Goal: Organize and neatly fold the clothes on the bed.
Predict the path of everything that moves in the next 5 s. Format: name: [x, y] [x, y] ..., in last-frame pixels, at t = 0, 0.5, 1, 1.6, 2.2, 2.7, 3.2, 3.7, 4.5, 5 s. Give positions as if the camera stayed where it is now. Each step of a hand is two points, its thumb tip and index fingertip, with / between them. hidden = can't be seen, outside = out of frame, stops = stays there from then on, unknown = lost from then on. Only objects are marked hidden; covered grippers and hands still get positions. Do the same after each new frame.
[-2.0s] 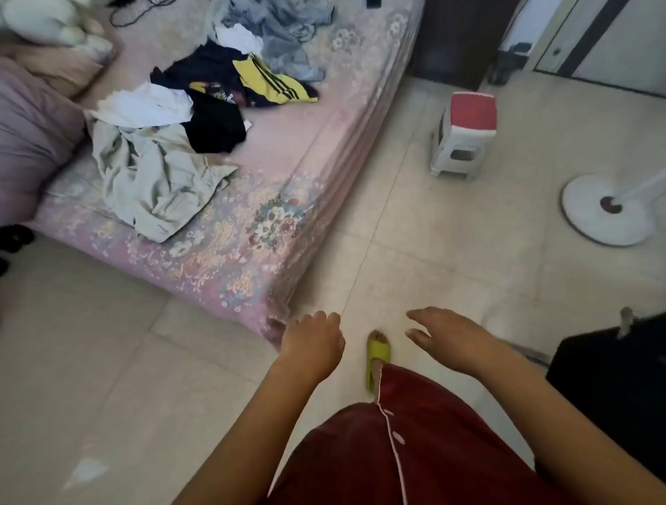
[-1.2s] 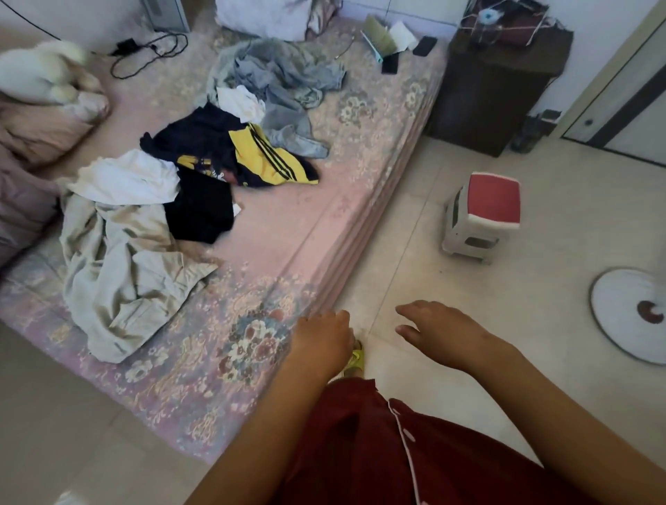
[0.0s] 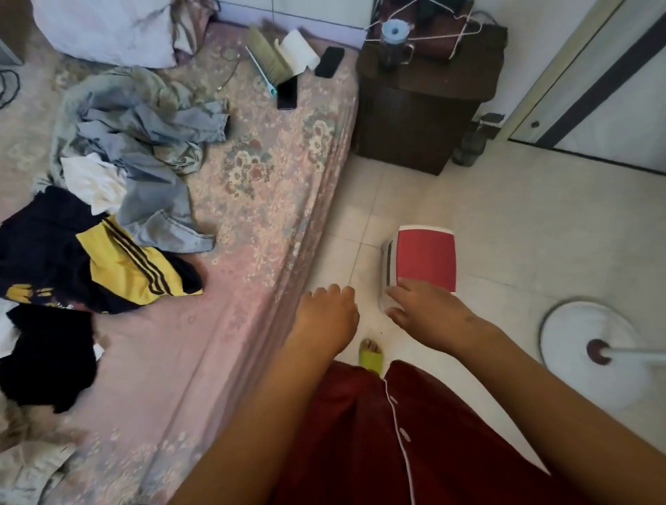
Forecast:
red and white plastic stool: [421, 263] [421, 263] [421, 263] [411, 266] [386, 259] [386, 258] [386, 258] hidden hidden hidden
left hand: [353, 299]/[344, 292] [397, 242]/[393, 236] [420, 289]/[422, 255] [398, 303]/[404, 267] [379, 278]/[379, 255] [353, 260]/[344, 258] [216, 335]/[210, 338] [143, 367]/[142, 371] [154, 315]/[145, 321] [199, 308]/[180, 317]
right hand: [385, 303]/[385, 287] [427, 240]/[430, 220] [431, 286]/[441, 254] [411, 294]/[420, 259] [395, 279]/[395, 261] [378, 251]/[376, 251] [258, 291]/[254, 284] [173, 301]/[166, 292] [167, 278]/[160, 279] [201, 296]/[182, 297]

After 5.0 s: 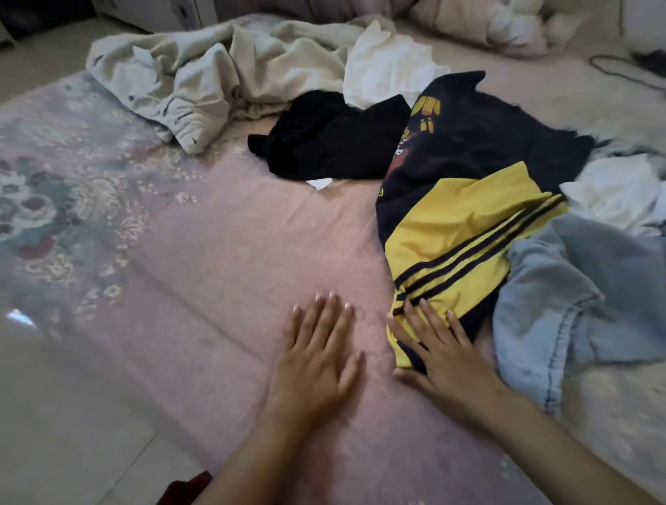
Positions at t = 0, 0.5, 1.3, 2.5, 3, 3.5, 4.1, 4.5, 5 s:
navy and yellow cartoon T-shirt: [468, 193] [481, 200] [633, 159] [577, 285] [546, 294] [545, 286] [589, 167] [597, 131] outside
left hand: [356, 350]/[345, 306] [430, 430]/[378, 361] unknown
right hand: [386, 358]/[387, 313] [490, 426]/[473, 379] unknown

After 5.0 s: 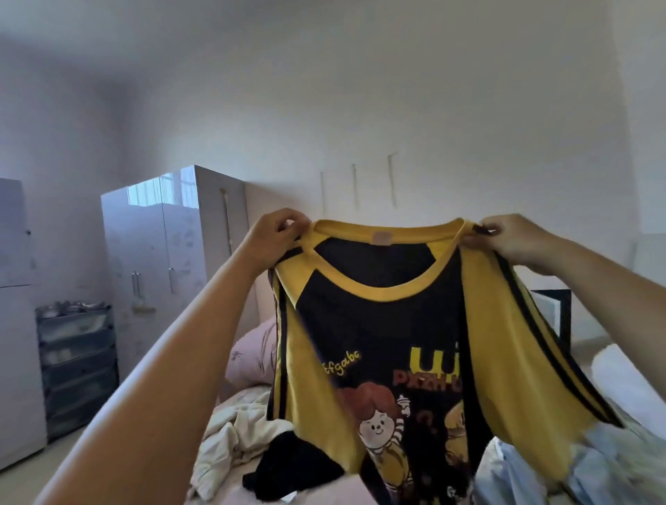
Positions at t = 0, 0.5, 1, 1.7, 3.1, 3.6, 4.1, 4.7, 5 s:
navy and yellow cartoon T-shirt: [406, 385] [408, 368] [413, 379] [408, 372] outside outside outside outside outside
left hand: [310, 221]/[310, 227] [285, 193]/[270, 208] [272, 176]/[258, 173] [255, 153]/[250, 163] [289, 442]/[281, 438] [291, 446]/[283, 434] [314, 485]/[308, 466] outside outside
right hand: [455, 236]/[465, 247] [450, 160]/[453, 171] [463, 137]/[471, 141] [468, 103]/[476, 124] [356, 414]/[367, 411] [351, 430]/[358, 420] [328, 477]/[331, 456] outside outside

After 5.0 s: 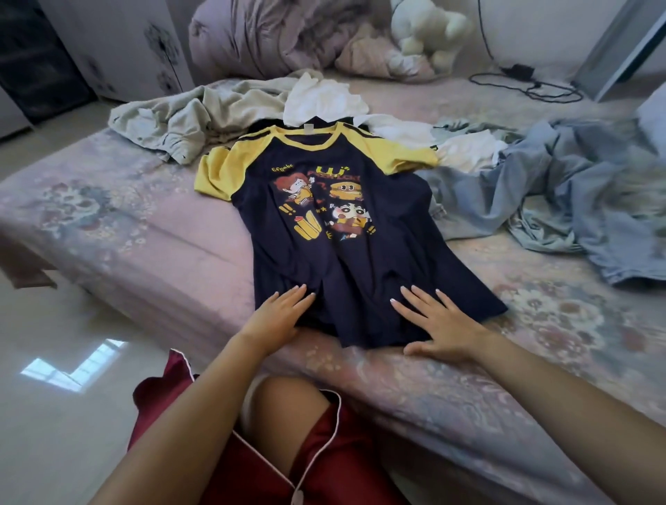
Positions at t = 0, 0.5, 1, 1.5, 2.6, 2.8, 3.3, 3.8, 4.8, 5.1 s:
navy and yellow cartoon T-shirt: [335, 229] [330, 230] [331, 231] [328, 228] [331, 227] [330, 227] [331, 230] [330, 227] [319, 220] [319, 231]
left hand: [300, 319]/[314, 285] [229, 333]/[244, 319] [260, 350]/[255, 310] [237, 324]/[221, 298] [239, 275]/[229, 259] [207, 263]/[204, 248] [181, 260]/[178, 263] [154, 272]/[166, 253] [80, 329]/[89, 309] [66, 345]/[81, 328]
right hand: [405, 342]/[393, 295] [429, 320]/[416, 303] [357, 336]/[349, 315] [354, 290]/[349, 294] [436, 332]/[434, 297] [471, 321]/[457, 290] [530, 270]/[515, 265] [533, 261]/[528, 265] [593, 268]/[574, 264] [598, 286]/[572, 285]

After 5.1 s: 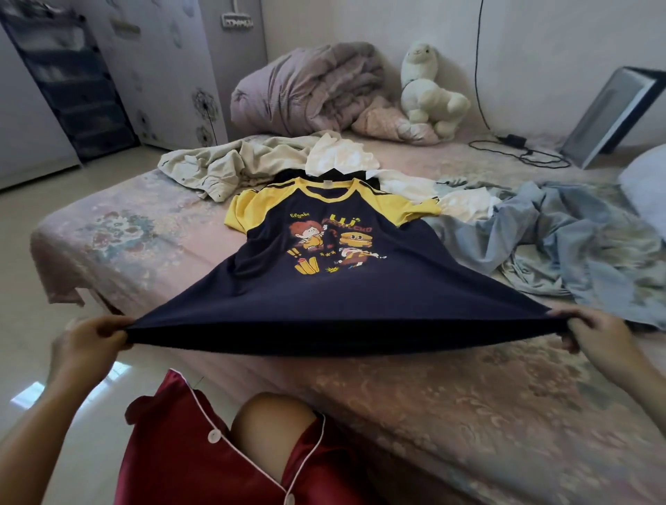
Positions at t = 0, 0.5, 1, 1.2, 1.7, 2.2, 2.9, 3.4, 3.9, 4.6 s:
navy and yellow cartoon T-shirt: [333, 262] [332, 277] [333, 287] [334, 288] [337, 288] [337, 288] [337, 288] [337, 288] [337, 288] [324, 258]
left hand: [117, 339]/[131, 326] [97, 365]/[117, 352] [145, 393]/[158, 393] [169, 373]/[167, 397] [277, 382]/[279, 387] [296, 369]/[303, 367] [277, 270]/[277, 254] [275, 261]/[273, 256] [264, 214]/[268, 204] [244, 195]/[239, 202]
right hand: [573, 318]/[551, 315] [579, 362]/[563, 354] [560, 395]/[543, 392] [534, 387]/[532, 395] [420, 390]/[415, 373] [427, 426]/[419, 429] [284, 273]/[291, 259] [289, 260]/[302, 263] [287, 235]/[298, 249] [300, 185]/[303, 192]

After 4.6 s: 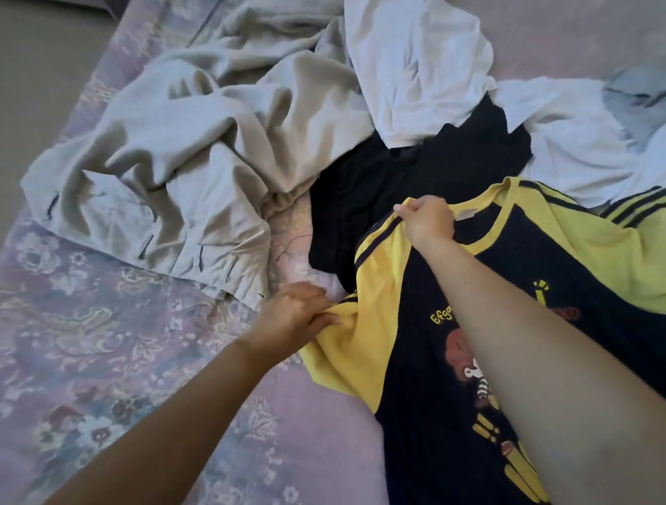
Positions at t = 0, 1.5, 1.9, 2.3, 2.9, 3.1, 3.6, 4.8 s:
navy and yellow cartoon T-shirt: [526, 401] [537, 423] [531, 429] [528, 424] [534, 433] [537, 427] [533, 412] [528, 398]
left hand: [338, 316]/[319, 317] [272, 342]/[266, 353] [264, 340]/[245, 347] [246, 333]/[229, 331] [333, 318]/[333, 301] [352, 289]/[368, 284] [404, 240]/[394, 238] outside
right hand: [397, 203]/[404, 214] [337, 407]/[322, 392] [322, 425]/[316, 415] [291, 437]/[275, 465] [350, 441]/[377, 425] [415, 412]/[419, 414] [473, 335]/[467, 356] outside

